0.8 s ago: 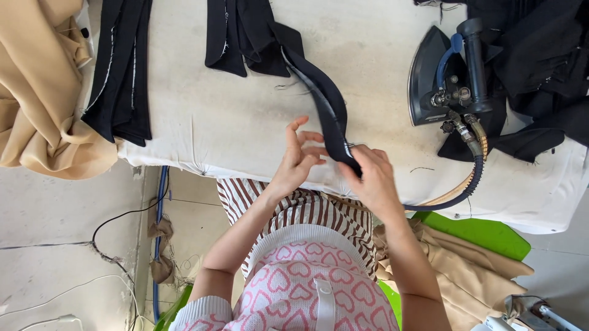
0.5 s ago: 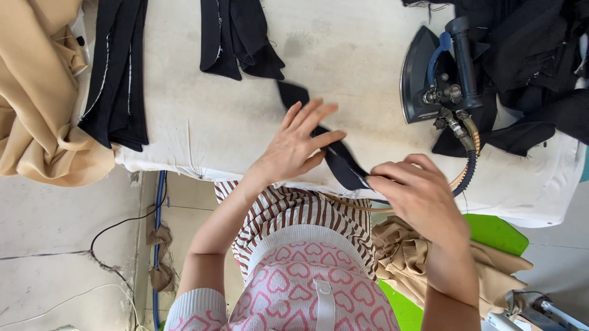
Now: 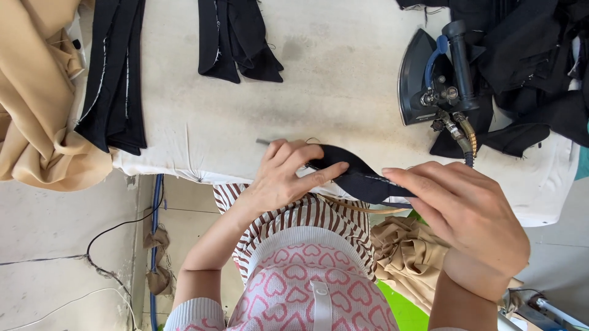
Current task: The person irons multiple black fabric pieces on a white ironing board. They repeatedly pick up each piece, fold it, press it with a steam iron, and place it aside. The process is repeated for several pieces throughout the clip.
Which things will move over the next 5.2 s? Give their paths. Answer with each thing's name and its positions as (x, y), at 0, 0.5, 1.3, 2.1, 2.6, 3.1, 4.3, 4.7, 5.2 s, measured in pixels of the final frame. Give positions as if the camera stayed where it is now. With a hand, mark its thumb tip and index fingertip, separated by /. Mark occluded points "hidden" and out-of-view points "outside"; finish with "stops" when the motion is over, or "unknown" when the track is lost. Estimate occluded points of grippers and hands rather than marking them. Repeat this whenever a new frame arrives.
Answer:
black fabric collar strip: (354, 177) (343, 190) (302, 125) (304, 135) (306, 133) (308, 135) (311, 131) (311, 127) (306, 127)
left hand: (324, 170)/(344, 163) (287, 195)/(283, 177) (245, 129)/(243, 126) (253, 128)/(253, 128) (290, 125)/(293, 113) (291, 124)/(293, 120) (294, 119)/(293, 115) (299, 117)/(293, 122) (292, 134)/(299, 124)
right hand: (410, 188)/(387, 173) (405, 172)/(399, 167) (363, 99)/(361, 91) (353, 110)/(359, 117) (357, 110)/(362, 120) (353, 117)/(358, 110) (354, 113)/(355, 109) (357, 100)/(362, 108) (362, 111)/(358, 112)

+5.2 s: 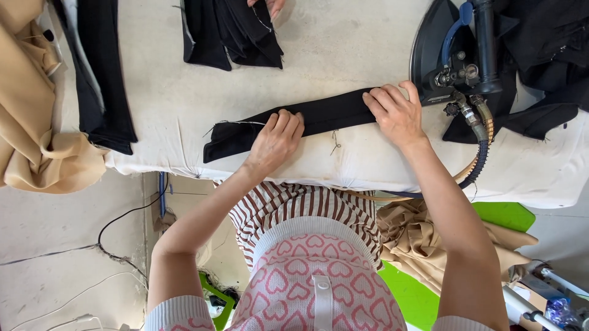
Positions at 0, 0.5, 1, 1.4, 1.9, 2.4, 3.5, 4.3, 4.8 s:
black fabric collar strip: (309, 117) (300, 115) (300, 116) (300, 121) (301, 115) (295, 123) (290, 123) (229, 153) (337, 98)
steam iron with hose: (449, 52) (449, 52) (449, 52) (449, 52) (453, 49) (388, 95) (376, 86) (239, 122) (212, 130)
left hand: (293, 125)/(301, 113) (314, 123)/(316, 113) (334, 114)/(341, 102) (338, 111)/(360, 90) (338, 108)/(360, 86) (332, 120)/(339, 105) (215, 140)/(220, 139) (179, 170)/(200, 159) (125, 211)/(134, 198)
right hand: (370, 97)/(366, 97) (376, 83)/(380, 93) (374, 80)/(375, 84) (398, 86)/(390, 73) (476, 40)/(476, 39) (382, 78)/(413, 93) (382, 72)/(415, 84) (228, 146)/(253, 118) (199, 159)/(227, 134)

